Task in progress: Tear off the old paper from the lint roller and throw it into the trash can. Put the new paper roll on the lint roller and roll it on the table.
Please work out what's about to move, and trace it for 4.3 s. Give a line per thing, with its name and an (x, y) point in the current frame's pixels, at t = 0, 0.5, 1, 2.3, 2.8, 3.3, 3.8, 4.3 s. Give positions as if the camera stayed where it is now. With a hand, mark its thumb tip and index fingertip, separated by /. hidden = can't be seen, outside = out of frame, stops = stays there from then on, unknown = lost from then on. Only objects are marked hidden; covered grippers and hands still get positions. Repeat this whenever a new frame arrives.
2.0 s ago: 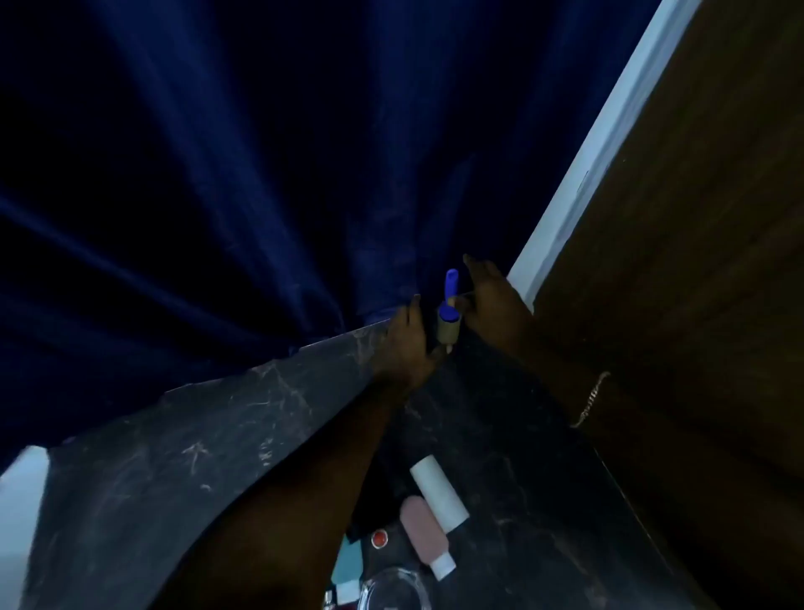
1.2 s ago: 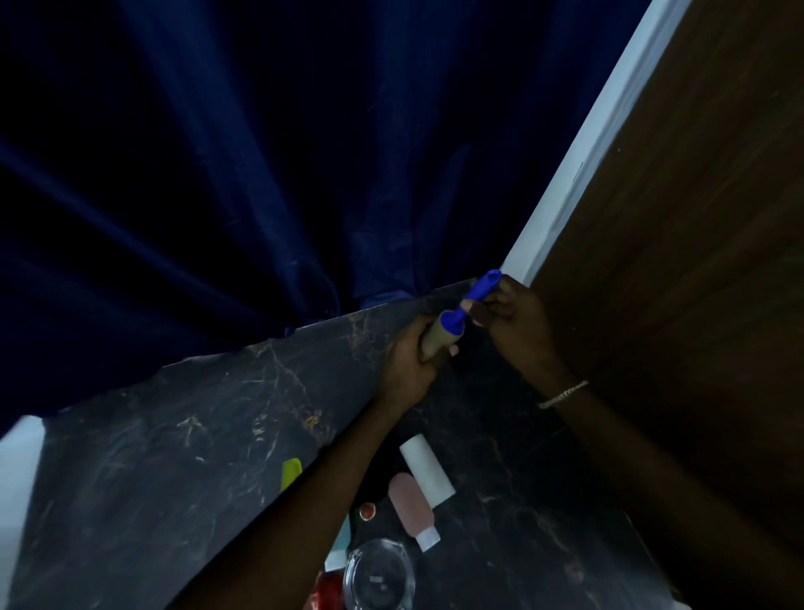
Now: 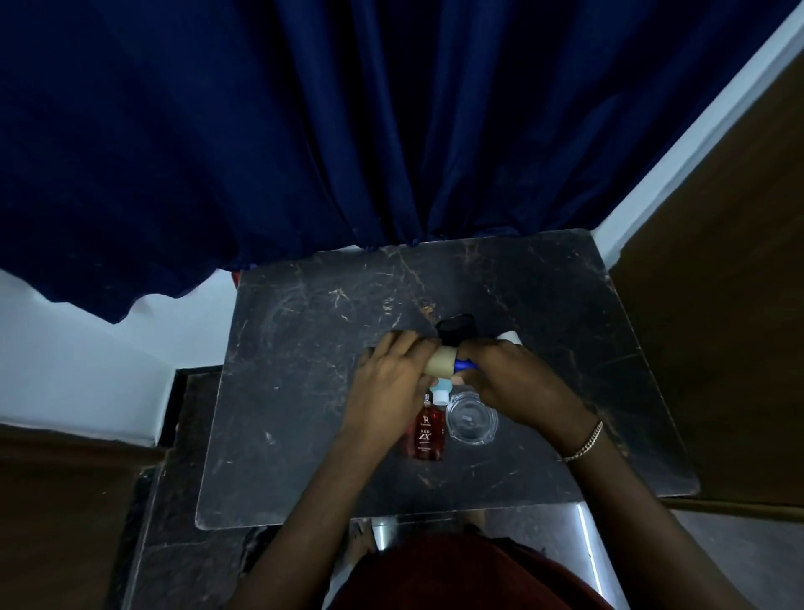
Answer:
blue lint roller handle: (466, 366) (490, 325) (445, 325) (119, 564) (158, 576) (141, 565) (146, 533) (266, 419)
brownish used lint paper roll: (437, 361) (351, 327) (311, 350) outside outside outside hidden hidden
left hand: (430, 379)/(435, 341) (350, 352)/(344, 309) (315, 375)/(299, 332) outside outside outside outside/(59, 599) (228, 470)/(182, 426)
right hand: (463, 373)/(463, 366) (511, 344)/(515, 340) (463, 343)/(463, 340) (145, 563)/(135, 569) (173, 576)/(168, 578) (160, 566)/(158, 569) (172, 538)/(163, 543) (282, 437)/(285, 434)

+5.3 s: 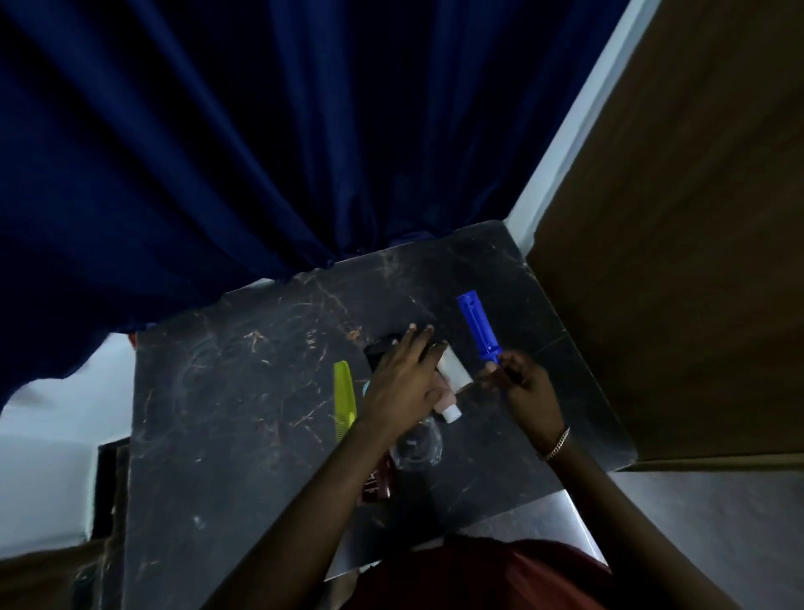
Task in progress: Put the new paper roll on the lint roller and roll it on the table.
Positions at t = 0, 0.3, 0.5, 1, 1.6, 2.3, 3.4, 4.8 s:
blue lint roller handle: (486, 343) (523, 346) (541, 352) (543, 349) (518, 360) (508, 365) (490, 267) (505, 257)
white lint paper roll: (454, 369) (458, 378) (460, 377) (470, 333) (465, 349) (463, 346) (481, 246) (498, 237)
left hand: (437, 389)/(438, 344) (452, 379)/(472, 361) (455, 380)/(475, 364) (472, 344)/(480, 316) (463, 360)/(484, 327) (461, 366)/(485, 331) (385, 356)/(357, 306) (393, 341)/(357, 302)
right hand: (489, 368)/(486, 367) (526, 370)/(523, 372) (542, 376)/(541, 379) (551, 373)/(550, 373) (536, 376)/(529, 365) (503, 377)/(504, 375) (492, 275)/(505, 263) (512, 264)/(521, 254)

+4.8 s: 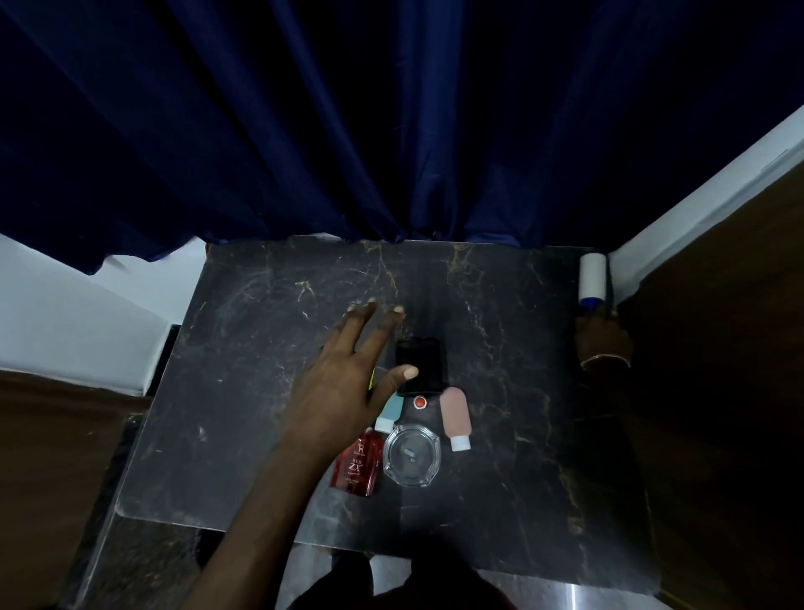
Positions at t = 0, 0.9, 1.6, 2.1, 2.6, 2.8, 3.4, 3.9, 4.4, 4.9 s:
blue lint roller handle: (590, 303) (498, 304) (555, 299) (458, 324) (539, 298) (540, 297) (473, 298) (533, 275) (578, 245) (554, 239)
white lint paper roll: (592, 277) (487, 278) (550, 270) (439, 300) (535, 270) (538, 271) (469, 272) (509, 263) (544, 262) (537, 266)
left hand: (412, 361)/(392, 303) (429, 362)/(407, 296) (443, 371)/(414, 296) (442, 375)/(413, 300) (416, 388)/(395, 315) (394, 385)/(377, 317) (363, 373)/(347, 310) (465, 309)/(461, 265) (555, 276)/(548, 251) (550, 270)/(540, 265)
right hand: (595, 315)/(613, 307) (503, 319)/(515, 306) (557, 319)/(572, 312) (469, 340)/(476, 320) (539, 311)/(553, 305) (537, 310)/(552, 302) (471, 307)/(479, 305) (544, 279)/(546, 289) (582, 242)/(591, 246) (559, 232)/(566, 221)

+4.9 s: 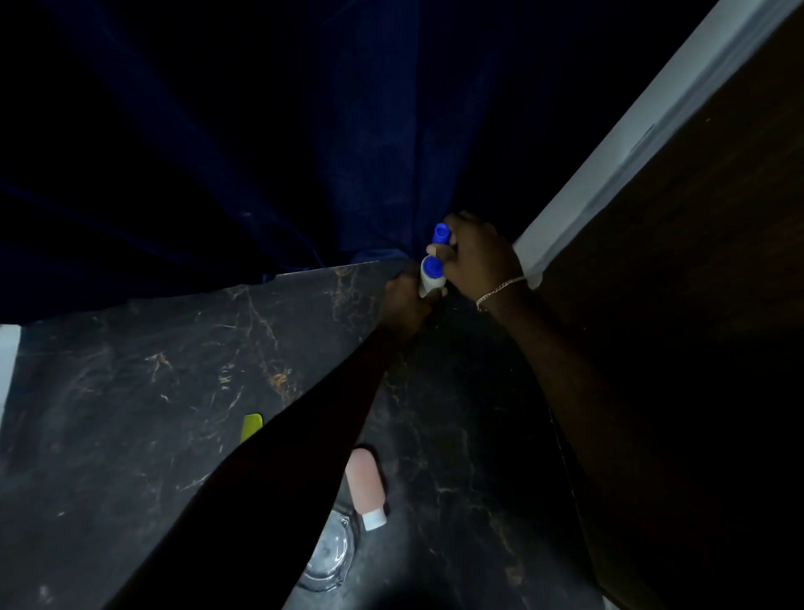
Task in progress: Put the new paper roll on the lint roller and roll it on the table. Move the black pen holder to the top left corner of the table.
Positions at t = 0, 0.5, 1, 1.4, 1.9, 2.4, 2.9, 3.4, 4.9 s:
black mesh pen holder: (313, 437) (313, 437) (313, 437) (313, 437) (313, 437) (307, 438) (311, 431) (209, 411) (24, 364)
left hand: (442, 288)/(431, 282) (439, 288)/(427, 279) (426, 303)/(400, 267) (371, 331)/(343, 271) (278, 456)/(244, 383) (277, 456)/(259, 449) (295, 448)/(276, 446) (197, 462)/(157, 447) (21, 400)/outside
right hand: (435, 251)/(441, 235) (439, 260)/(438, 233) (430, 258)/(440, 246) (446, 274)/(479, 223) (350, 415)/(383, 355) (289, 454)/(321, 429) (302, 446)/(328, 431) (219, 455)/(226, 385) (37, 389)/(45, 344)

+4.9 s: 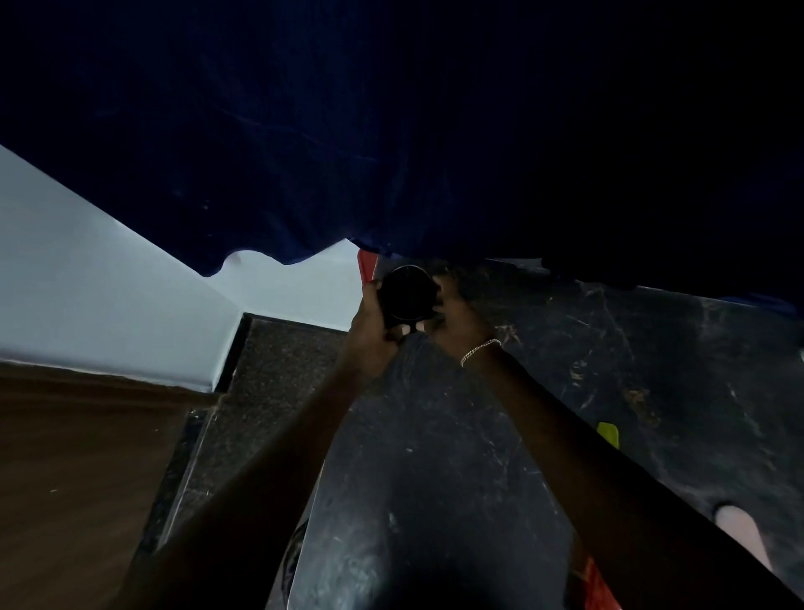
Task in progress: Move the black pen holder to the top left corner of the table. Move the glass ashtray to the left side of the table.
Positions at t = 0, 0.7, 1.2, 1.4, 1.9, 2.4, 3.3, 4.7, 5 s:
glass ashtray: (707, 607) (707, 607) (707, 607) (707, 607) (707, 609) (691, 596) (651, 570) (386, 381) (388, 384)
left hand: (408, 331)/(390, 282) (408, 353)/(372, 312) (522, 528)/(484, 454) (600, 591)/(559, 504) outside/(675, 594) outside/(671, 603) (634, 589)/(630, 589) (365, 395)/(359, 391) (380, 399)/(357, 412)
right hand: (421, 325)/(429, 283) (442, 354)/(462, 296) (569, 531)/(591, 472) (643, 599)/(663, 521) outside/(765, 591) outside/(742, 602) (702, 595)/(696, 558) (413, 381)/(416, 363) (404, 392)/(423, 358)

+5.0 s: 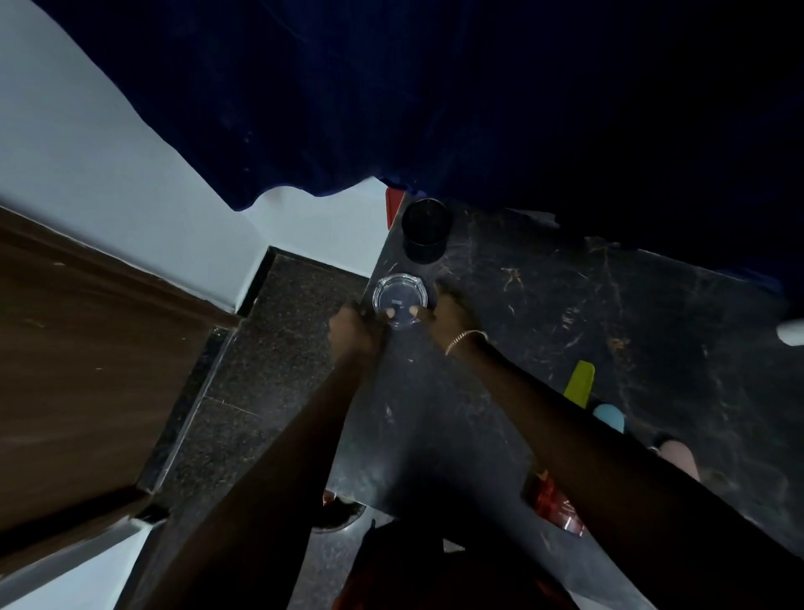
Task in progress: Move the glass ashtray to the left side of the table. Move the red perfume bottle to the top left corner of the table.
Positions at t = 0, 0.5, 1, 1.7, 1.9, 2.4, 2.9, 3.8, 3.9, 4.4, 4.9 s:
red perfume bottle: (557, 504) (557, 504) (571, 496) (569, 498) (565, 493) (571, 498) (580, 503) (673, 561) (669, 558) (668, 558) (671, 549)
small silver and red perfume cap: (654, 454) (654, 454) (654, 454) (654, 454) (654, 454) (647, 444) (656, 447) (726, 487) (728, 490) (737, 500) (730, 492)
left hand: (392, 310)/(370, 320) (492, 455)/(473, 443) (571, 487)/(554, 490) (572, 512)/(557, 493) (584, 508)/(563, 481) (596, 508)/(584, 480) (612, 513)/(594, 477) (725, 571)/(699, 518) (721, 564)/(693, 512) (725, 567)/(691, 506) (731, 560)/(693, 505)
right hand: (413, 307)/(433, 284) (545, 465)/(550, 446) (589, 505)/(593, 496) (578, 516)/(594, 501) (585, 517)/(596, 496) (644, 464)/(640, 433) (661, 449)/(664, 436) (738, 500)/(720, 465) (742, 498)/(725, 468) (764, 513)/(732, 476) (741, 501)/(730, 474)

